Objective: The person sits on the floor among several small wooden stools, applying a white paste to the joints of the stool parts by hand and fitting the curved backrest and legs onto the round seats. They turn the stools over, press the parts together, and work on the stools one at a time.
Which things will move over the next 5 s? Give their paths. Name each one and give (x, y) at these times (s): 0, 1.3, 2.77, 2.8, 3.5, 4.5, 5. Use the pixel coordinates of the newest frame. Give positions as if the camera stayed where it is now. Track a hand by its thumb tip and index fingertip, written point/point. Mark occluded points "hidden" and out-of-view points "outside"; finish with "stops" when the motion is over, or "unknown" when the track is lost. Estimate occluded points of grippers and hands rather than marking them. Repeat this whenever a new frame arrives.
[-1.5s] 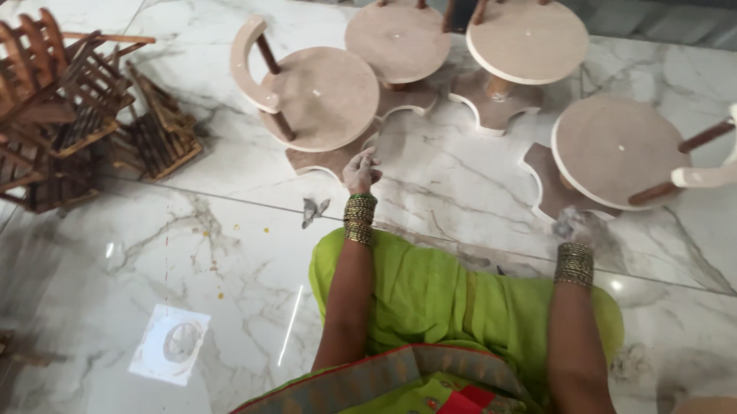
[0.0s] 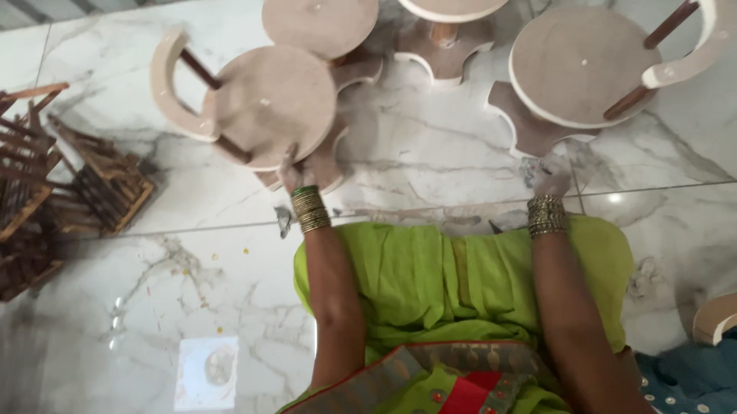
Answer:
small wooden stool with round seat and curved backrest: (267, 108) (399, 106) (399, 92) (399, 91) (399, 95) (406, 99) (406, 99)
crumpled gray piece of sandpaper: (532, 173) (524, 146) (353, 137) (352, 139) (458, 115) (442, 122) (433, 125)
left hand: (288, 134)/(283, 126) (346, 134)/(359, 130) (344, 118)/(349, 108) (344, 118)/(348, 108) (332, 119)/(331, 109) (432, 82)/(426, 62) (387, 42)/(377, 18)
right hand: (533, 147)/(539, 143) (518, 127)/(518, 110) (355, 135)/(348, 132) (355, 132)/(348, 131) (451, 124)/(448, 112) (434, 105)/(442, 50) (566, 11)/outside

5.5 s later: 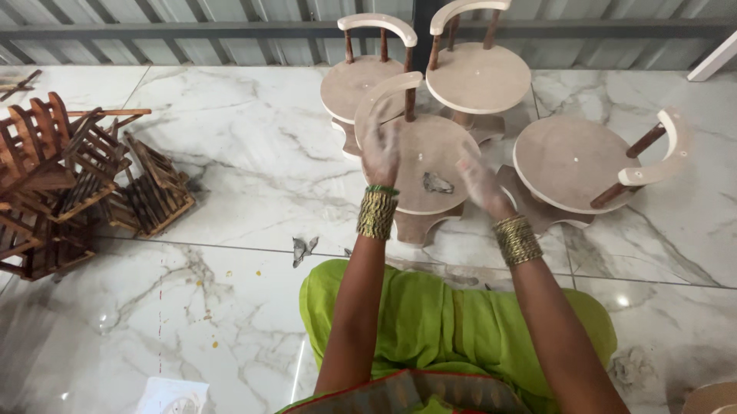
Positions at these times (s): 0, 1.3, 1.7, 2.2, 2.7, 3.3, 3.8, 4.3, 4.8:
small wooden stool with round seat and curved backrest: (419, 163) (414, 157) (419, 157) (409, 151) (409, 159) (417, 168) (417, 167) (421, 180) (422, 171)
crumpled gray piece of sandpaper: (438, 183) (436, 199) (363, 133) (418, 138) (465, 143) (472, 202) (475, 189) (479, 212) (478, 211)
left hand: (392, 122)/(382, 103) (379, 172)/(366, 159) (392, 172)/(389, 163) (385, 169)/(376, 158) (373, 173)/(362, 164) (427, 199)/(419, 196) (384, 171)/(375, 149) (415, 215)/(393, 206) (447, 208)/(431, 179)
right hand: (458, 156)/(463, 136) (440, 216)/(422, 197) (382, 139)/(363, 135) (400, 71)/(396, 68) (458, 134)/(457, 126) (471, 194)/(475, 184) (477, 184)/(478, 169) (480, 203)/(487, 191) (476, 201)/(479, 195)

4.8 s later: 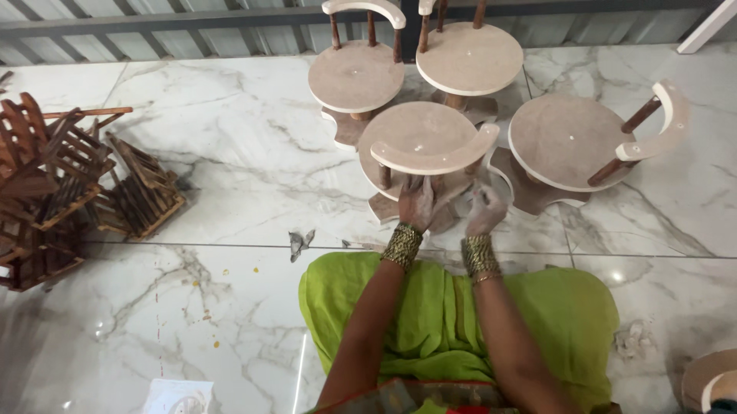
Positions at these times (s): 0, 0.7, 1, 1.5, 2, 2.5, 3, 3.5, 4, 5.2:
small wooden stool with round seat and curved backrest: (420, 152) (411, 133) (379, 168) (366, 159) (369, 155) (369, 152) (371, 151) (381, 144) stops
crumpled gray piece of sandpaper: (479, 190) (517, 188) (510, 190) (481, 155) (446, 122) (442, 123) (454, 159) (467, 173) (474, 162) (466, 169)
left hand: (447, 188)/(430, 160) (356, 105)/(370, 127) (317, 136)/(337, 155) (365, 130)/(352, 131) (374, 148)/(358, 147) (373, 139)/(358, 140) (373, 129)/(360, 132) (382, 124)/(376, 128) stops
right hand: (477, 180)/(479, 173) (516, 181)/(519, 171) (508, 182)/(510, 173) (479, 144)/(478, 139) (446, 127)/(437, 115) (442, 128)/(434, 117) (453, 161)/(444, 163) (461, 174)/(449, 164) (470, 154)/(462, 144) (460, 164)/(461, 159)

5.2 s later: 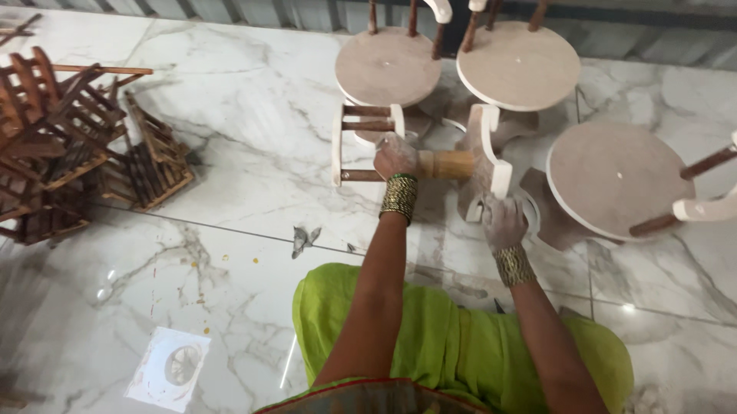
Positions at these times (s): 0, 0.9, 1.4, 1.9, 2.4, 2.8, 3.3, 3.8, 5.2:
small wooden stool with round seat and curved backrest: (402, 158) (402, 159) (398, 176) (395, 194) (396, 190) (393, 184) (393, 196) (403, 178) (402, 183)
crumpled gray piece of sandpaper: (488, 207) (504, 229) (512, 242) (539, 232) hidden hidden hidden (480, 244) hidden
left hand: (402, 136)/(399, 140) (404, 136)/(398, 140) (413, 165)/(395, 166) (408, 193)/(390, 186) (404, 210)/(383, 188) (390, 206)/(340, 193) (407, 192)/(386, 193) (406, 202)/(389, 178) (450, 233)/(439, 208)
right hand: (482, 200)/(484, 195) (484, 231)/(487, 222) (501, 228)/(508, 225) (536, 219)/(540, 201) (477, 197)/(507, 193) (467, 217)/(487, 221) (472, 229)/(490, 230) (476, 231)/(479, 219) (504, 175)/(513, 179)

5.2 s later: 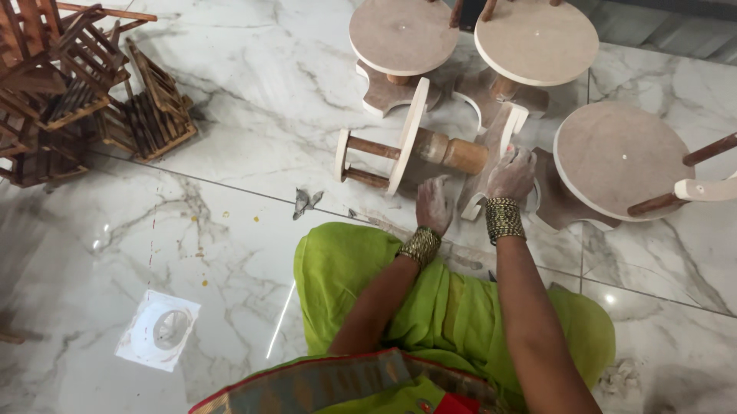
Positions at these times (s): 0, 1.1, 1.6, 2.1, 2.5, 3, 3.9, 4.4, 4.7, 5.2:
small wooden stool with round seat and curved backrest: (410, 139) (404, 140) (406, 143) (412, 142) (400, 165) (399, 159) (422, 125) (440, 138) (441, 137) (444, 144)
crumpled gray piece of sandpaper: hidden (466, 166) (507, 161) (496, 185) (489, 203) (482, 172) (526, 206) (551, 225) (551, 223) (557, 210)
left hand: (452, 193)/(444, 169) (469, 168)/(463, 152) (462, 164)/(466, 149) (431, 98)/(416, 88) (412, 151)/(398, 135) (400, 148)/(390, 122) (458, 164)/(474, 136) (511, 185)/(523, 149) (506, 103)/(483, 66) (530, 124)/(518, 96)
right hand: (511, 136)/(519, 142) (499, 150)/(508, 134) (507, 142)/(505, 148) (508, 137)/(511, 154) (484, 188)/(494, 205) (465, 163)/(487, 177) (448, 171)/(447, 171) (540, 204)/(532, 215) (542, 205)/(535, 214) (547, 193)/(543, 198)

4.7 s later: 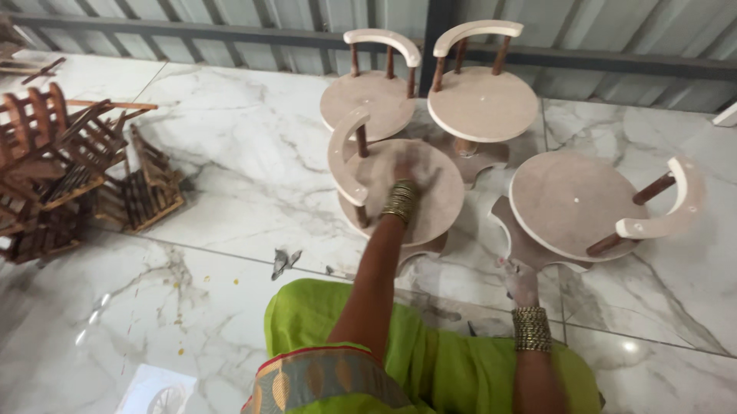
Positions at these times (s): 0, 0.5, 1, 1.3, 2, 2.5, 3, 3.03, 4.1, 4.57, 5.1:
small wooden stool with round seat and curved backrest: (401, 191) (406, 197) (416, 204) (417, 204) (417, 204) (417, 204) (417, 204) (417, 204) (417, 204) (417, 204) (411, 203)
crumpled gray piece of sandpaper: (508, 267) (512, 254) (505, 261) (494, 266) (498, 260) (500, 260) (500, 262) (501, 262) (506, 252) (510, 255) (505, 242)
left hand: (446, 158)/(422, 127) (472, 175)/(460, 150) (419, 253)/(427, 219) (415, 247)/(409, 211) (439, 237)/(436, 204) (423, 188)/(417, 186) (422, 191)/(416, 176) (422, 192)/(416, 175) (470, 125)/(488, 109) (409, 138)/(409, 93) (365, 141)/(351, 126)
right hand: (496, 250)/(493, 259) (500, 238)/(498, 243) (492, 248)/(491, 250) (480, 249)/(481, 260) (483, 244)/(488, 259) (486, 247)/(486, 248) (486, 248)/(491, 258) (487, 248)/(491, 257) (493, 239)/(496, 240) (497, 240)/(498, 243) (499, 226)/(502, 225)

